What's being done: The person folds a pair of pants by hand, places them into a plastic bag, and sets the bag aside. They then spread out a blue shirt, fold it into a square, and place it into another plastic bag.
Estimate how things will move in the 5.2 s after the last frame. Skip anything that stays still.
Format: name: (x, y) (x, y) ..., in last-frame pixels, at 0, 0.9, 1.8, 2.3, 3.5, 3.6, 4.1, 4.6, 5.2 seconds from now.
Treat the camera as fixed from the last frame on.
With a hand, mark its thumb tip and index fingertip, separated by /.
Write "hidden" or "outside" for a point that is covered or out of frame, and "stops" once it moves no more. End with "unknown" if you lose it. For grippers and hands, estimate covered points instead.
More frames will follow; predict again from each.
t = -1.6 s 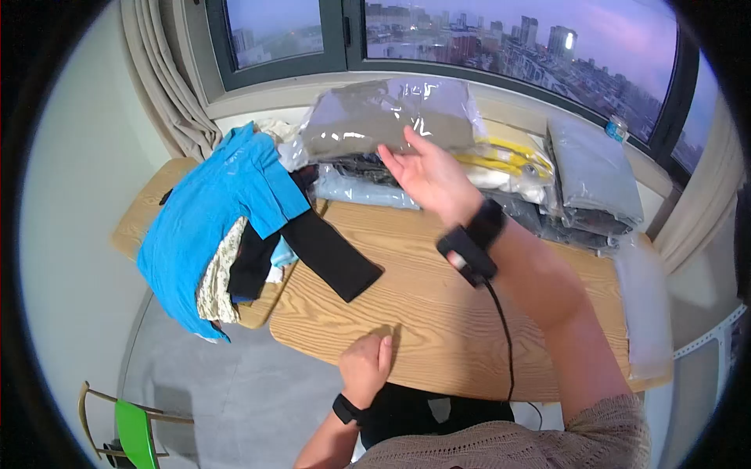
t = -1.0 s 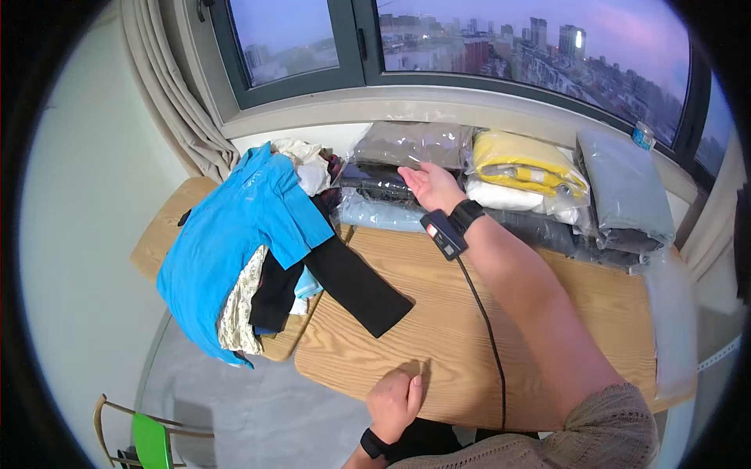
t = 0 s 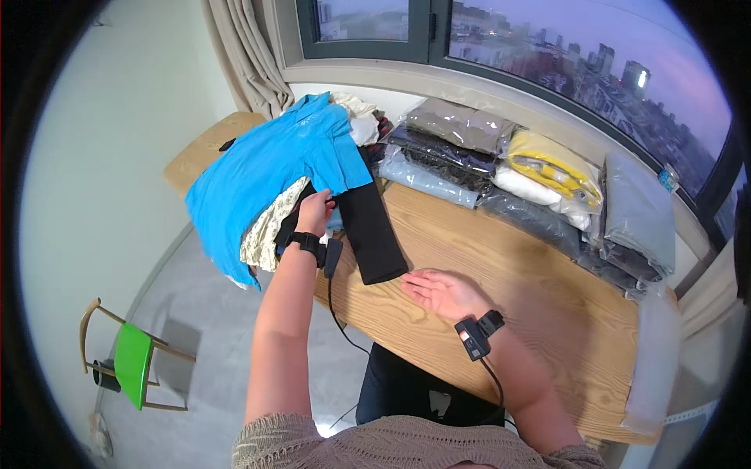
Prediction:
blue polo shirt: (268, 166) (269, 166) (283, 165) (217, 329) (506, 284) (539, 312) (537, 339) (521, 343) (526, 343)
left hand: (328, 191)/(331, 192) (338, 180)/(331, 181) (253, 185)/(257, 161) (131, 398)/(111, 338) (466, 37)/(467, 39) (526, 103)/(532, 105) (536, 234)/(529, 224) (394, 316)/(408, 282) (400, 296)/(410, 280)
right hand: (429, 272)/(417, 275) (437, 269)/(423, 270) (431, 277)/(426, 263) (365, 340)/(367, 288) (622, 381)/(617, 358) (636, 371)/(622, 356) (616, 383)/(601, 379) (636, 378)/(630, 377) (640, 362)/(647, 355)

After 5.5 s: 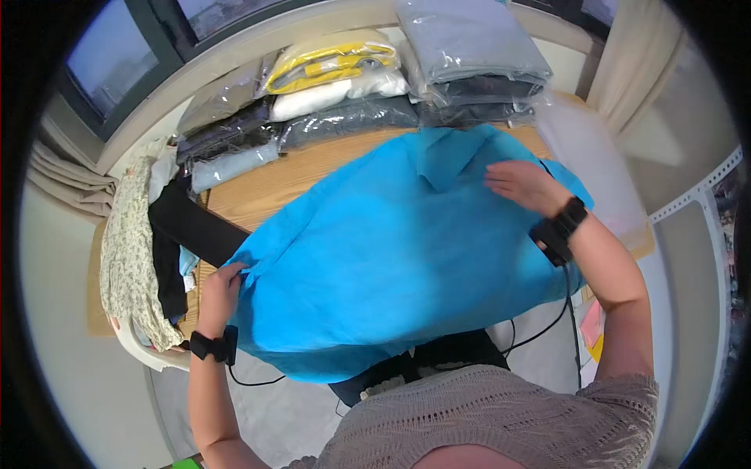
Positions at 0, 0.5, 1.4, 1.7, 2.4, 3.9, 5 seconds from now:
blue polo shirt: (399, 249) (375, 233) (380, 271) (402, 259) (369, 272) (415, 263) (414, 262)
left hand: (238, 277)/(242, 263) (183, 212)/(192, 207) (217, 293)/(214, 280) (202, 276)/(205, 258) (204, 253)/(207, 250) (213, 291)/(223, 265) (237, 324)/(243, 298)
right hand: (494, 164)/(487, 165) (507, 96)/(498, 87) (532, 195)/(533, 200) (539, 181)/(540, 177) (530, 155)/(525, 151) (544, 169)/(541, 158) (540, 228)/(533, 223)

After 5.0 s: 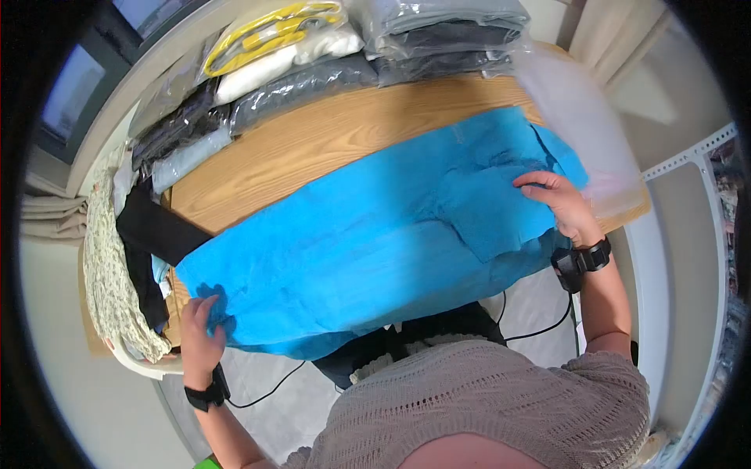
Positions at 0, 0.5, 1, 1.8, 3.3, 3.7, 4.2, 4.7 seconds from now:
blue polo shirt: (381, 240) (377, 222) (408, 205) (414, 215) (388, 237) (378, 243) (375, 243) (371, 244)
left hand: (211, 327)/(212, 299) (503, 236)/(516, 172) (502, 233)/(529, 204) (453, 200)/(454, 189) (251, 284)/(238, 251) (268, 301)/(252, 266) (253, 300)/(238, 268) (205, 272)/(197, 245)
right hand: (525, 189)/(518, 184) (511, 190)/(489, 182) (532, 127)/(530, 103) (528, 127)/(514, 122) (490, 145)/(482, 124) (405, 173)/(401, 160) (423, 155)/(419, 139) (492, 150)/(488, 125)

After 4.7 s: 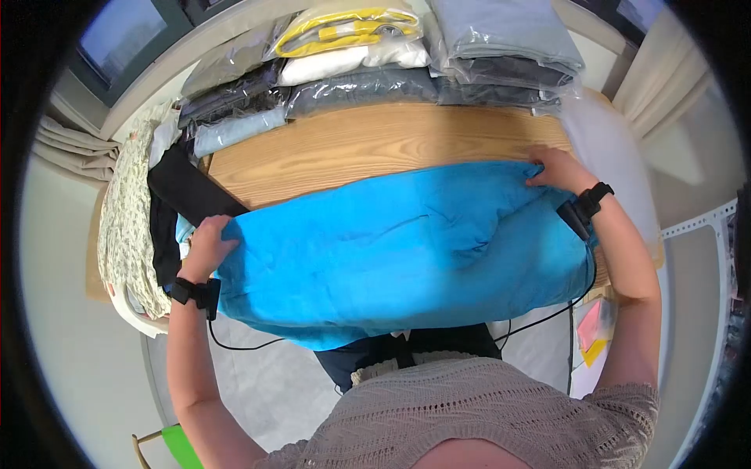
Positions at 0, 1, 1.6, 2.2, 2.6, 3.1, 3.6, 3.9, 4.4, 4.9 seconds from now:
blue polo shirt: (399, 252) (421, 222) (418, 227) (395, 236) (391, 246) (400, 207) (388, 201) (383, 204) (381, 206) (397, 208)
left hand: (232, 243)/(231, 214) (220, 174)/(219, 153) (217, 334)/(212, 322) (229, 330)/(232, 321) (212, 342)/(203, 327) (188, 267)/(200, 257) (201, 260)/(197, 249) (221, 273)/(221, 272) (209, 272)/(219, 276) (221, 248)/(222, 228)
right hand: (530, 184)/(530, 160) (579, 151)/(573, 131) (591, 290)/(590, 295) (558, 309)/(555, 290) (589, 300)/(580, 282) (591, 212)/(575, 201) (541, 231)/(548, 190) (543, 211)/(545, 173) (564, 176)/(561, 173) (559, 201)/(547, 184)

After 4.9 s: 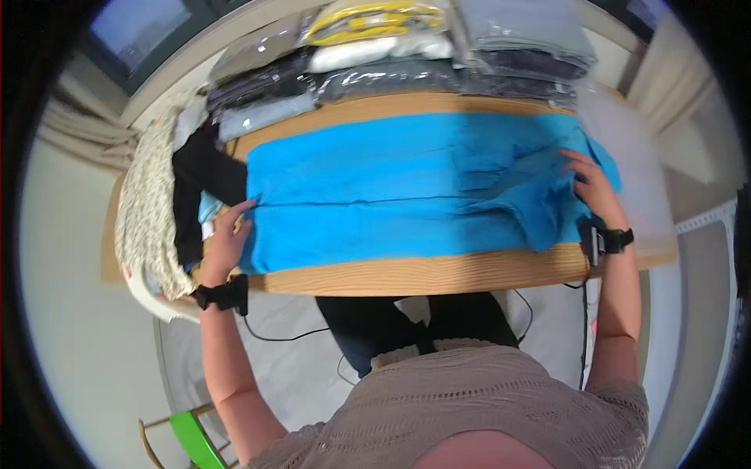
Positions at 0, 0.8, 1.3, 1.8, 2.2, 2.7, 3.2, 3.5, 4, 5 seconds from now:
blue polo shirt: (422, 191) (449, 182) (467, 162) (511, 196) (501, 182) (519, 190) (504, 190) (489, 187) (474, 187) (489, 188)
left hand: (248, 225)/(250, 205) (273, 210)/(269, 181) (576, 203)/(590, 163) (548, 163)/(559, 129) (496, 91)/(497, 81) (484, 133)/(508, 128) (445, 198)/(462, 194) (436, 202)/(454, 197) (451, 159)/(447, 152) (479, 179)/(485, 161)
right hand: (576, 186)/(565, 169) (608, 202)/(606, 197) (601, 218)/(605, 219) (615, 218)/(609, 224) (607, 225)/(607, 229) (603, 233)/(608, 235) stops

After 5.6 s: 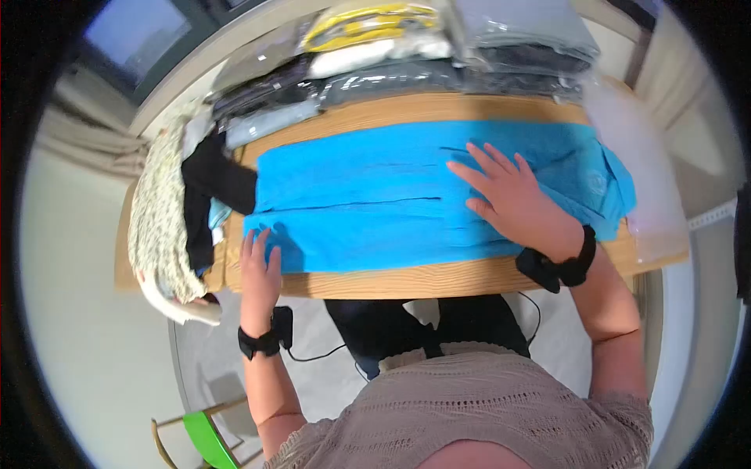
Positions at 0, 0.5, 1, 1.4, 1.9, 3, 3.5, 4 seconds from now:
blue polo shirt: (428, 196) (404, 204) (419, 205) (414, 204) (414, 204) (419, 223) (423, 222) (421, 212)
black garment: (205, 176) (205, 176) (205, 176) (206, 178) (199, 196) stops
left hand: (274, 250)/(266, 230) (248, 222)/(254, 231) (282, 218)/(293, 226) (243, 202)/(246, 218) (185, 240)/(180, 241) (263, 236)/(257, 244) (277, 252)/(247, 256) (269, 228)/(260, 237)
right hand: (476, 201)/(459, 163) (480, 236)/(460, 201) (486, 243)/(464, 206) unknown

